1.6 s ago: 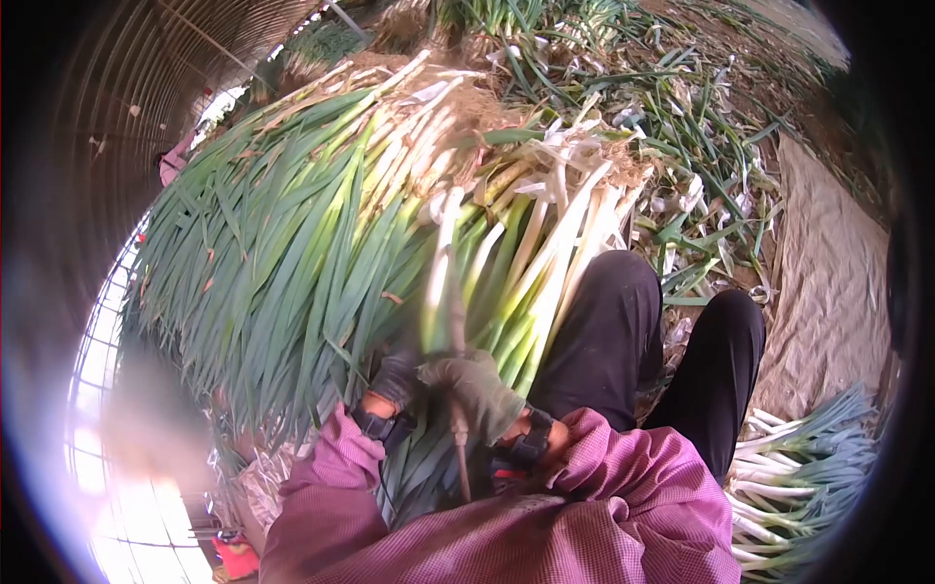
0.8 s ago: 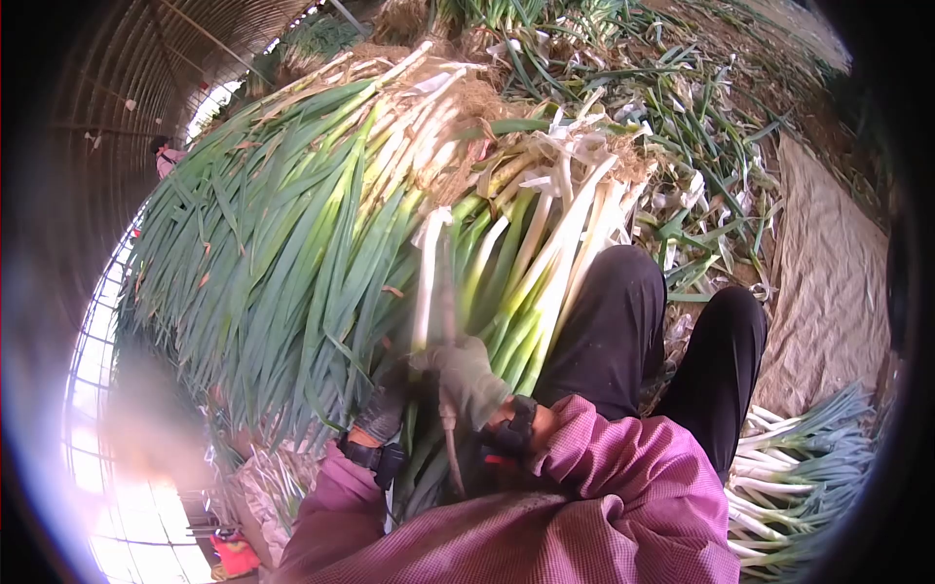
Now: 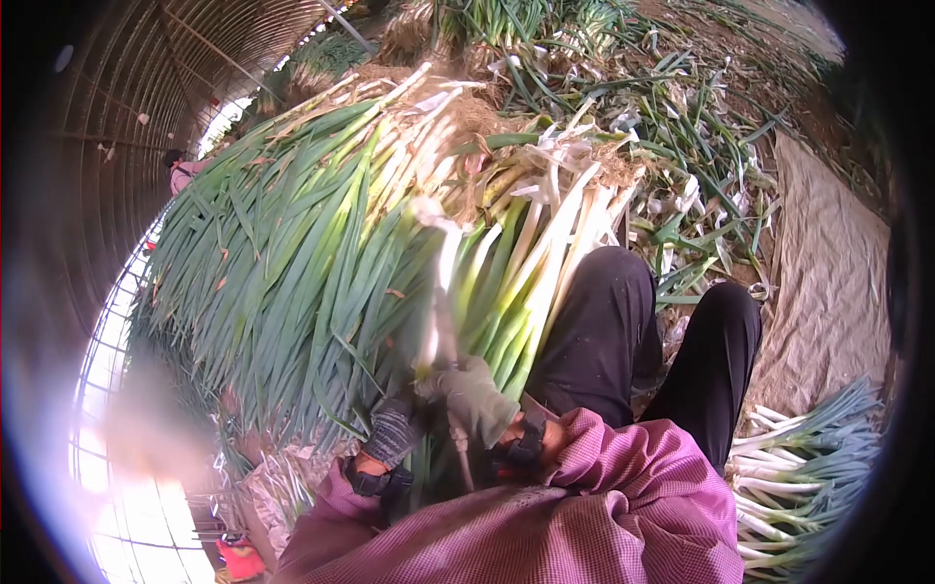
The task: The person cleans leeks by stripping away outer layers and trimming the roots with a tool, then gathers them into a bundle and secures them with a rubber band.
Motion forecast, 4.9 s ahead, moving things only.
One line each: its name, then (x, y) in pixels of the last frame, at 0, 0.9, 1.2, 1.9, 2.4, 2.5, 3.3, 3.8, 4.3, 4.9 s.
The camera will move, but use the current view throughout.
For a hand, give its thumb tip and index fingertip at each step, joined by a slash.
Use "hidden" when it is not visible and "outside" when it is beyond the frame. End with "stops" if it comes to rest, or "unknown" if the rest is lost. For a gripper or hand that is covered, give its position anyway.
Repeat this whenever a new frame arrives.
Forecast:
air nozzle peeling tool with hose: (446, 345) (471, 321) (458, 300) (488, 313) (504, 307) (509, 301) (452, 293) (457, 332) (459, 333) (472, 298)
leek with loose white skin: (428, 355) (464, 268) (464, 268) (486, 228) (476, 262) (495, 251) (522, 247) stops
thick leek: hidden hidden hidden hidden hidden hidden (451, 226) (465, 244) stops
left hand: (426, 402)/(421, 381) (419, 249)/(406, 228) (422, 235)/(413, 229) (461, 133)/(455, 128) (493, 217)/(475, 205) (522, 211)/(512, 195) (444, 241)/(436, 229) (456, 272)/(442, 264) (463, 285)/(440, 275) (468, 276)/(450, 271)
right hand: (422, 379)/(433, 373) (436, 357)/(446, 361) (431, 337)/(441, 342) (454, 348)/(464, 339) (464, 342)/(472, 316) (465, 348)/(492, 302) (418, 321)/(425, 329) (418, 364)/(431, 359) (416, 372)/(426, 365) (435, 326)/(442, 328)

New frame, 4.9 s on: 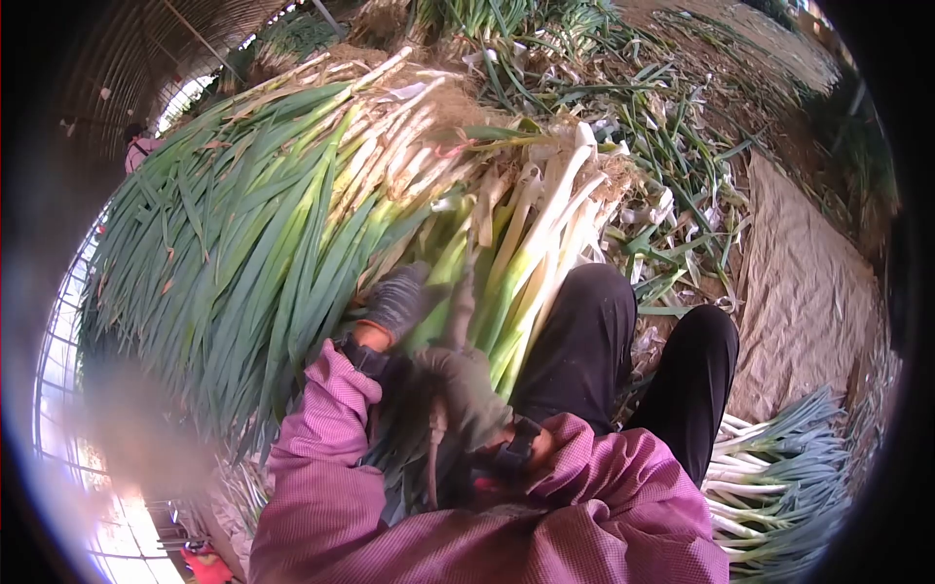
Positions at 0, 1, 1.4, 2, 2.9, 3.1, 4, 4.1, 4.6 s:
air nozzle peeling tool with hose: (459, 321) (431, 350) (457, 291) (467, 263) (464, 256) (457, 318) (561, 327) (573, 326) (576, 298)
thick leek: (446, 260) (406, 258) (428, 268) (437, 274) (384, 344) (367, 364) (523, 318) (532, 316) (510, 351)
left hand: (445, 290)/(423, 282) (410, 281)/(394, 277) (418, 307)/(408, 289) (436, 313)/(421, 314) (381, 370)/(382, 365) (370, 382)/(373, 371) (518, 357)/(514, 348) (530, 370)/(526, 360) (465, 367)/(455, 346)
right hand: (418, 355)/(423, 354) (401, 402)/(408, 378) (421, 323)/(425, 309) (426, 288)/(432, 293) (436, 270)/(433, 285) (422, 359)/(433, 358) (520, 365)/(513, 353) (527, 355)/(516, 353) (555, 298)/(552, 313)

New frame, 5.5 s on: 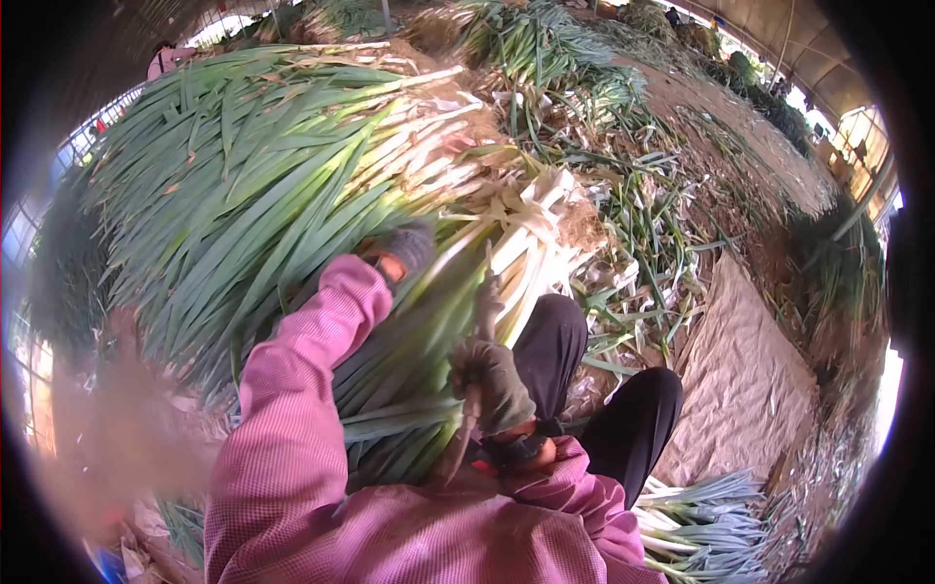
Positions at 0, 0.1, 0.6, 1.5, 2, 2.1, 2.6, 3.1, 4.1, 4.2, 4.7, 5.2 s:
air nozzle peeling tool with hose: (485, 318) (475, 294) (485, 285) (441, 307) (406, 321) (411, 324) (401, 332) (379, 350) (401, 276) (410, 274) (413, 324) (407, 335)
pair of leeks: (431, 266) (437, 251) (426, 271) (376, 271) (378, 277) (370, 293) (398, 267) (377, 289) (361, 305) (364, 304) (374, 311) (368, 301)
left hand: (428, 243)/(425, 241) (441, 222)/(441, 222) (452, 217)/(451, 211) (380, 280)/(367, 268) (380, 278)/(372, 271) (360, 285)/(363, 276) (397, 268)/(384, 263) (368, 301)/(361, 276) (347, 340)/(354, 329) (344, 336)/(355, 327) (370, 330)/(362, 316) (379, 317)/(377, 309)
right hand: (461, 343)/(459, 355) (450, 319)/(451, 334) (454, 306)/(451, 303) (408, 329)/(409, 335) (368, 340)/(373, 347) (371, 343)/(375, 346) (360, 358)/(370, 350) (346, 376)/(354, 375) (371, 295)/(380, 304) (377, 290)/(386, 300) (375, 342)/(383, 349) (368, 359)/(378, 354)

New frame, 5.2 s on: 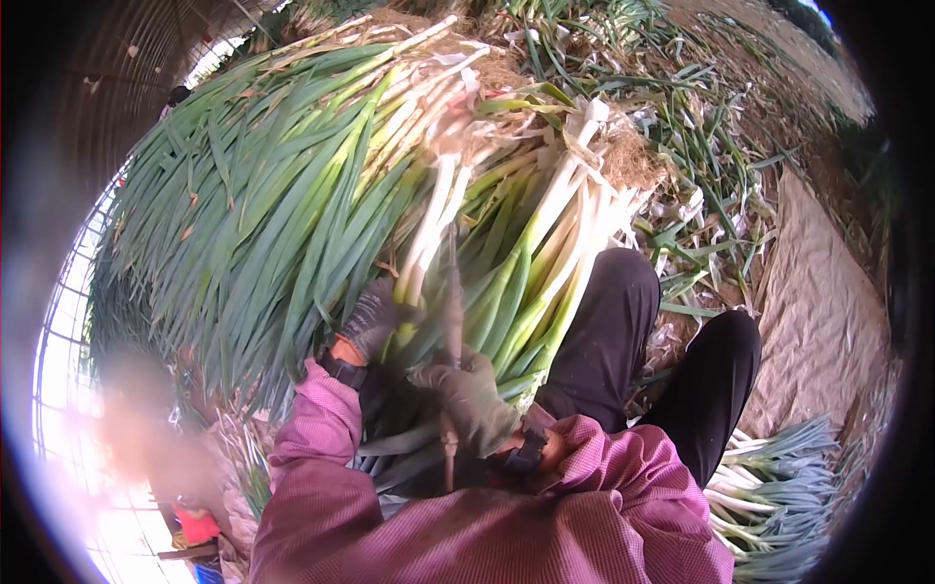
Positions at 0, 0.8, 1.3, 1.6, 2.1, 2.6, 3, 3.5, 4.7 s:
air nozzle peeling tool with hose: (453, 330) (525, 246) (616, 274) (664, 324) hidden hidden hidden hidden hidden
pair of leeks: (408, 296) (462, 235) (479, 236) (559, 282) (566, 303) (555, 305) (557, 307) (534, 306) hidden
left hand: (422, 312)/(419, 302) (480, 237)/(481, 238) (521, 241)/(525, 230) (574, 284)/(566, 268) (570, 304)/(571, 294) (562, 304)/(561, 297) (570, 307)/(564, 294) (572, 304)/(562, 289) (358, 250)/(348, 235)
right hand: (413, 366)/(426, 355) (485, 280)/(490, 274) (562, 365)/(569, 330) (621, 373)/(626, 369) (691, 300)/(697, 287) (748, 182)/(753, 170) (653, 248)/(649, 232) (694, 280)/(709, 239) unknown

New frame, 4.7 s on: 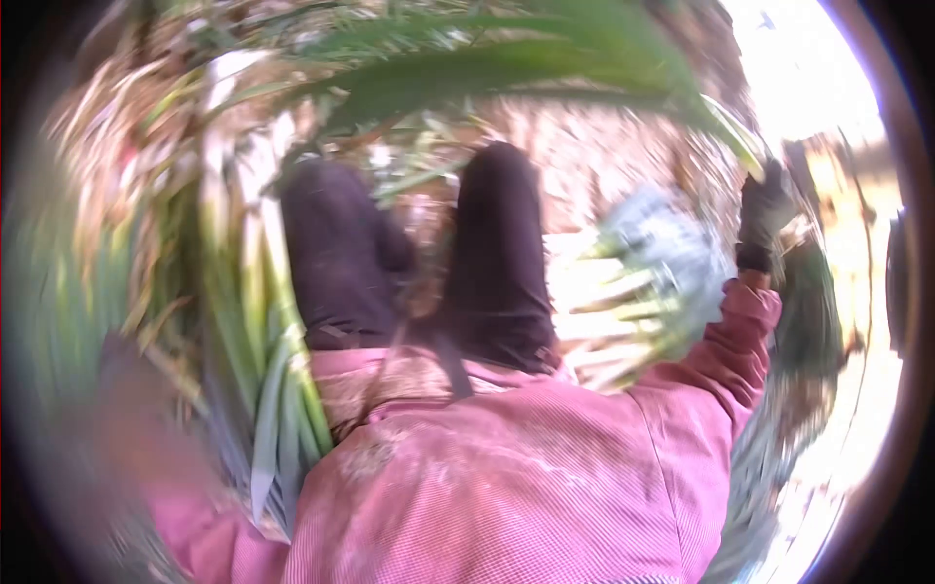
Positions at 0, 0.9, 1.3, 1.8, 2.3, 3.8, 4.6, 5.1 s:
pair of leeks: (738, 143) (624, 330) hidden hidden hidden hidden hidden hidden
bunch of leeks: (260, 299) (251, 273) (237, 261) (212, 269) (254, 266) (338, 269) (342, 275) (311, 289)
left hand: (123, 339)/(111, 333) (258, 263)/(192, 228) (223, 263)/(190, 240) (176, 246)/(168, 221) (270, 210)/(254, 188) (302, 257)/(267, 231) (321, 278)/(267, 239) (293, 270)/(272, 255)
right hand: (757, 172)/(763, 165) (614, 333)/(626, 330) (490, 192)/(485, 163) (285, 123)/(307, 17) (286, 118)/(296, 95) (312, 85)/(324, 79) (370, 109)/(348, 74) (396, 64)/(400, 68)

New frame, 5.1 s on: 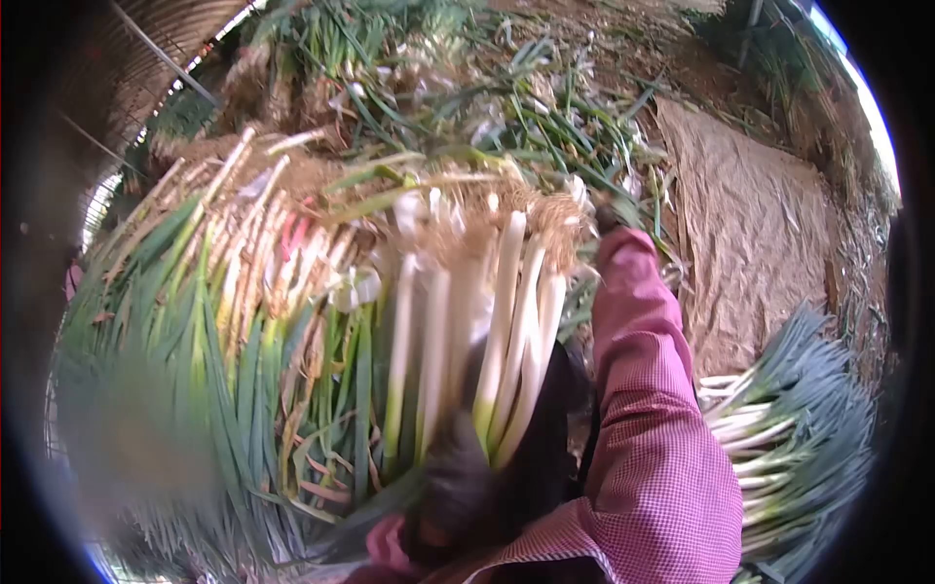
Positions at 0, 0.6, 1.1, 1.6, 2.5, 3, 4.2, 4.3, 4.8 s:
bunch of leeks: (479, 416) (484, 427) (488, 419) (485, 426) (818, 517) (757, 519) hidden hidden hidden
small bunch of leeks: hidden hidden hidden hidden (418, 394) (438, 438) (475, 452) (490, 450) (523, 455)
left hand: (484, 440)/(462, 418) (517, 457)/(465, 415) (514, 456)/(462, 417) (518, 462)/(465, 415) (406, 400)/(395, 373) (463, 412)/(441, 393) (496, 463)/(457, 434) (510, 464)/(471, 438) (523, 463)/(507, 439)
right hand: (592, 188)/(594, 191) (540, 364)/(542, 325) (607, 281)/(619, 229) (608, 326)/(631, 246) (814, 515)/(821, 514) (743, 507)/(755, 506) (560, 321)/(556, 292) (626, 215)/(624, 215) (583, 241)/(580, 226)

